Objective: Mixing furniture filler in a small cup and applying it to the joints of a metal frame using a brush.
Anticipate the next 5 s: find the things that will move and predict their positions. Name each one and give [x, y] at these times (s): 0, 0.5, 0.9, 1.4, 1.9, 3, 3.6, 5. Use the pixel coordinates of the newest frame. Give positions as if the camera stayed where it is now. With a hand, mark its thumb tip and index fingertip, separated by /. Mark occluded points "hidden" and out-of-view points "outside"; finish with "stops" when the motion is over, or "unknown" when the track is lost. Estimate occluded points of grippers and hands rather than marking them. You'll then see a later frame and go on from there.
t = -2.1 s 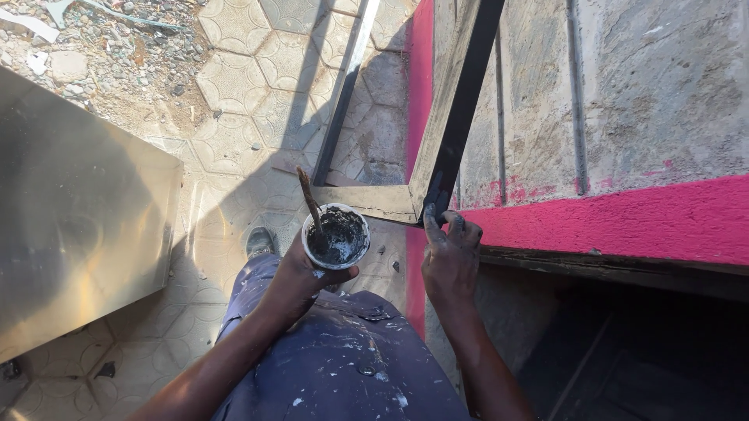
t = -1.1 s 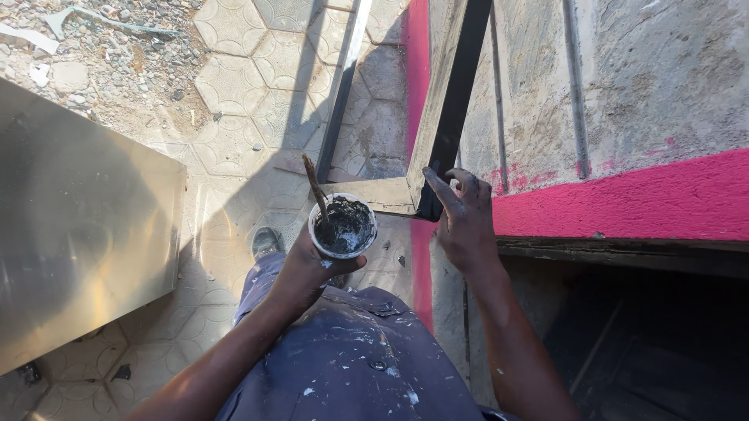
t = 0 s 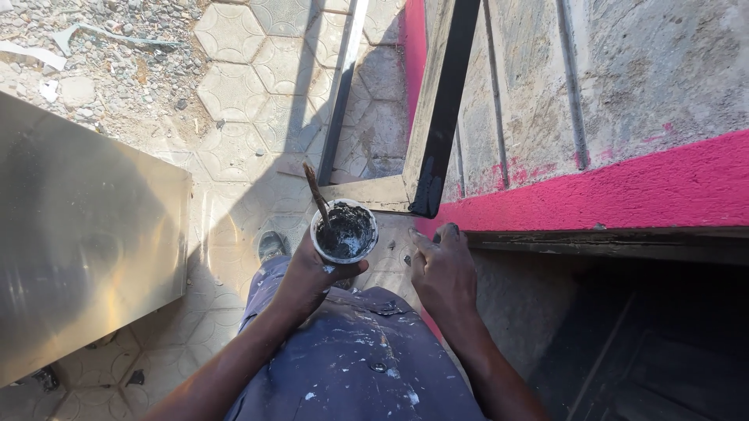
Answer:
small white cup of dark filler: [344, 232] [358, 237] [358, 248] [367, 263] [363, 233] [365, 161] [349, 126] [354, 136]
wooden mixing stick: [317, 195] [338, 198] [353, 243] [395, 283] [407, 243] [410, 190] [392, 154] [394, 164]
left hand: [369, 268]/[342, 222] [381, 270]/[355, 227] [366, 256]/[348, 220] [377, 266]/[362, 232] [365, 241]/[359, 204] [365, 186]/[381, 151] [345, 164]/[360, 124] [350, 177]/[367, 132]
right hand: [421, 250]/[413, 233] [435, 221]/[427, 203] [381, 262]/[373, 253] [369, 270]/[368, 289] [413, 273]/[407, 281] [413, 236]/[418, 234] [420, 228]/[431, 220] [422, 212]/[424, 214]

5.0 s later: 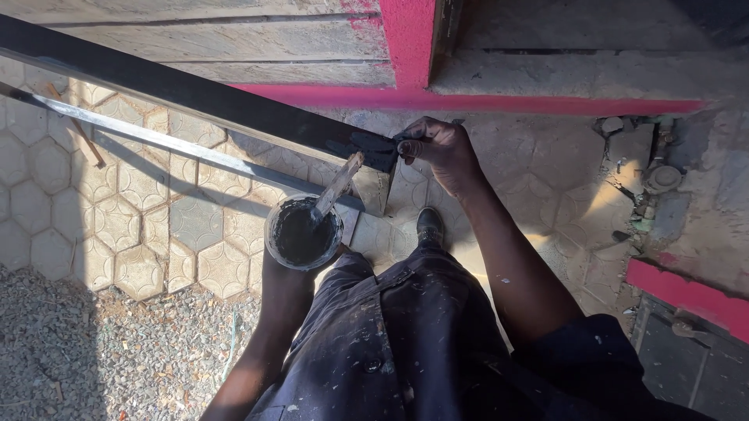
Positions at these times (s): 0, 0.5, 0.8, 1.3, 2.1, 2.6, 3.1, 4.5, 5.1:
small white cup of dark filler: [304, 232] [315, 229] [317, 232] [318, 233] [315, 232] [308, 243] [317, 243] [349, 223] [353, 240]
wooden mixing stick: [337, 186] [348, 183] [348, 185] [351, 185] [354, 183] [341, 192] [347, 191] [388, 173] [409, 195]
left hand: [347, 243]/[301, 212] [362, 237]/[324, 208] [360, 238]/[320, 206] [350, 239]/[312, 210] [346, 240]/[305, 205] [331, 250]/[297, 218] [330, 253]/[300, 225] [362, 232]/[331, 205] [365, 242]/[330, 217]
right hand: [398, 145]/[400, 141] [406, 123]/[401, 131] [402, 130]/[397, 139] [418, 148]/[410, 143] [368, 225]/[368, 219] [430, 180]/[431, 185] [434, 152]/[429, 151] [409, 198]/[408, 194] [363, 259]/[370, 238]

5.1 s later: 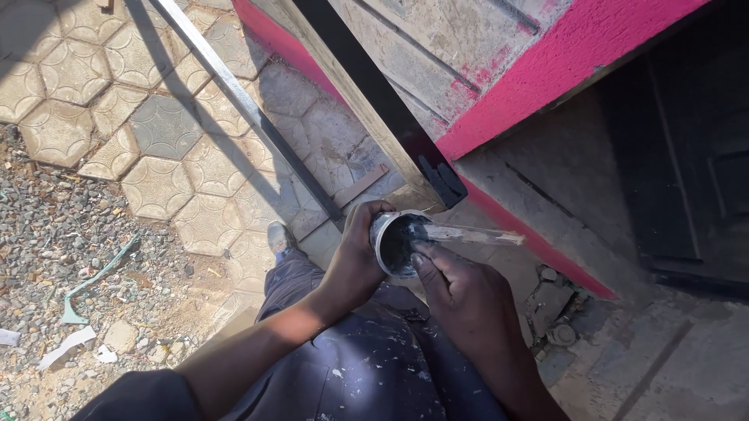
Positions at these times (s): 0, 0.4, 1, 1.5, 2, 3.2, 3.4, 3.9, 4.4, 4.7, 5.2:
small white cup of dark filler: [399, 242] [394, 250] [397, 243] [377, 218] [382, 219] [359, 209] [370, 211] [371, 211] [363, 214] [356, 213] [400, 212]
wooden mixing stick: [470, 235] [465, 260] [467, 247] [428, 199] [430, 208] [404, 199] [417, 204] [416, 198] [408, 199] [400, 197] [443, 197]
left hand: [408, 249]/[392, 213] [395, 244]/[380, 217] [402, 242]/[380, 209] [389, 228]/[364, 199] [384, 248]/[381, 203] [367, 229]/[369, 188] [373, 236]/[382, 193] [394, 241]/[385, 199] [394, 237]/[374, 197] [388, 238]/[367, 198] [435, 243]/[410, 201]
right hand: [420, 261]/[419, 249] [401, 264]/[390, 256] [420, 268]/[402, 274] [455, 237]/[451, 240] [444, 220]/[442, 211] [432, 217]/[438, 206] [432, 221]/[435, 210] [431, 224]/[430, 218] [440, 217]/[443, 202] [427, 219]/[433, 202] [423, 231]/[423, 222]

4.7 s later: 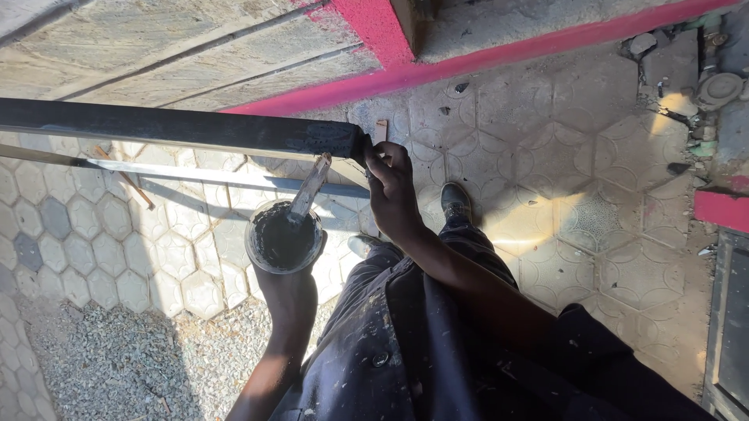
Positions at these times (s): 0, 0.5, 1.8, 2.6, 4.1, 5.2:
small white cup of dark filler: [284, 237] [303, 210] [292, 207] [286, 209] [338, 311] [471, 283]
wooden mixing stick: [310, 187] [329, 158] [316, 157] [308, 158] [328, 269] [440, 242]
left hand: [334, 227]/[285, 217] [361, 200]/[309, 189] [339, 198]/[293, 194] [322, 194]/[283, 195] [360, 298]/[330, 306] [512, 251]/[490, 255]
right hand: [369, 171]/[360, 152] [369, 187]/[364, 178] [363, 186]/[359, 169] [379, 197]/[374, 190] [462, 244]/[465, 239] [601, 135]/[580, 123]

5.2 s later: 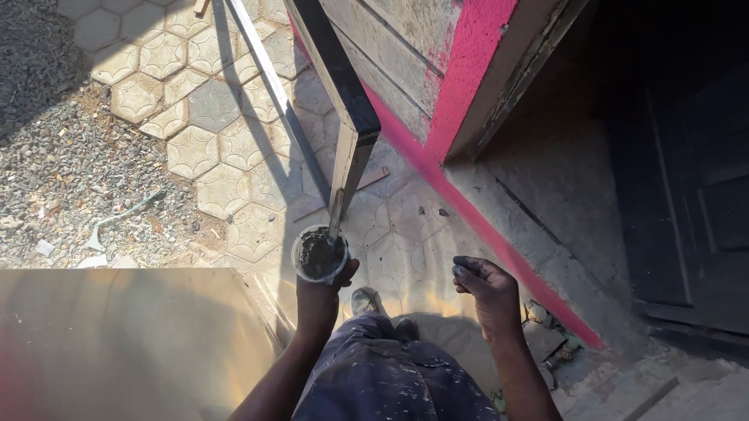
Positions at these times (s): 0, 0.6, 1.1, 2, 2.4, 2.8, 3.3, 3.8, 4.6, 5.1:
small white cup of dark filler: [320, 254] [337, 196] [385, 186] [382, 195] [388, 187] [381, 205] [376, 218] [381, 209] [399, 202] [411, 224]
wooden mixing stick: [335, 216] [324, 152] [365, 143] [357, 155] [363, 145] [353, 166] [345, 178] [352, 169] [389, 158] [450, 178]
left hand: [358, 264]/[346, 255] [382, 202]/[372, 199] [427, 188]/[411, 185] [423, 191]/[405, 192] [428, 181]/[412, 184] [423, 197]/[404, 200] [419, 208]/[398, 211] [421, 200]/[405, 204] [425, 182]/[401, 195] [420, 224]/[379, 211]
right hand: [457, 272]/[458, 261] [442, 185]/[438, 185] [390, 121]/[383, 121] [388, 140]/[372, 128] [404, 151]/[388, 140] [398, 159]/[378, 138] [403, 132]/[382, 117] [412, 141]/[389, 141] [417, 160]/[410, 157] [428, 230]/[432, 243]

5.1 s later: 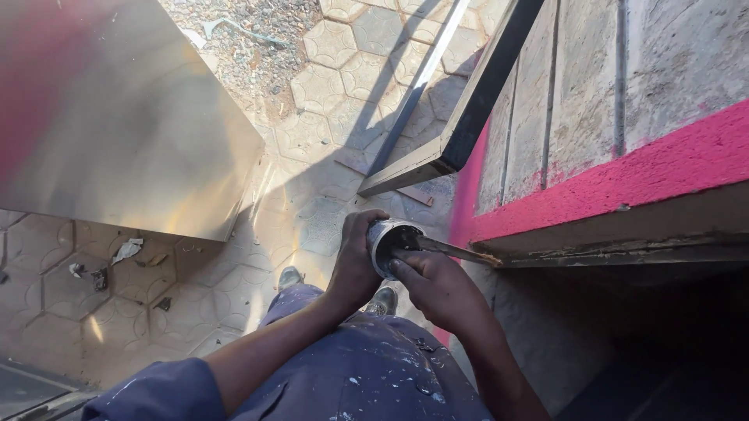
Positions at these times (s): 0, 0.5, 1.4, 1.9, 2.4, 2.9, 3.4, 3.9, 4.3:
small white cup of dark filler: [396, 248] [299, 239] [243, 254] [237, 228] [262, 188] [305, 180] [262, 223] [223, 255] [217, 261]
wooden mixing stick: [456, 251] [355, 239] [277, 276] [273, 232] [301, 171] [334, 146] [279, 176] [238, 204] [226, 212]
left hand: [400, 255]/[386, 215] [299, 247]/[294, 215] [240, 262]/[245, 230] [234, 232]/[240, 215] [263, 201]/[259, 172] [312, 187]/[288, 169] [272, 227]/[241, 213] [247, 258]/[208, 246] [245, 265]/[204, 252]
right hand: [399, 264]/[392, 276] [283, 254]/[288, 252] [208, 256]/[224, 258] [213, 244]/[228, 247] [254, 193]/[265, 190] [311, 179]/[313, 177] [256, 219]/[252, 216] [246, 263]/[236, 255] [253, 255]/[254, 246]

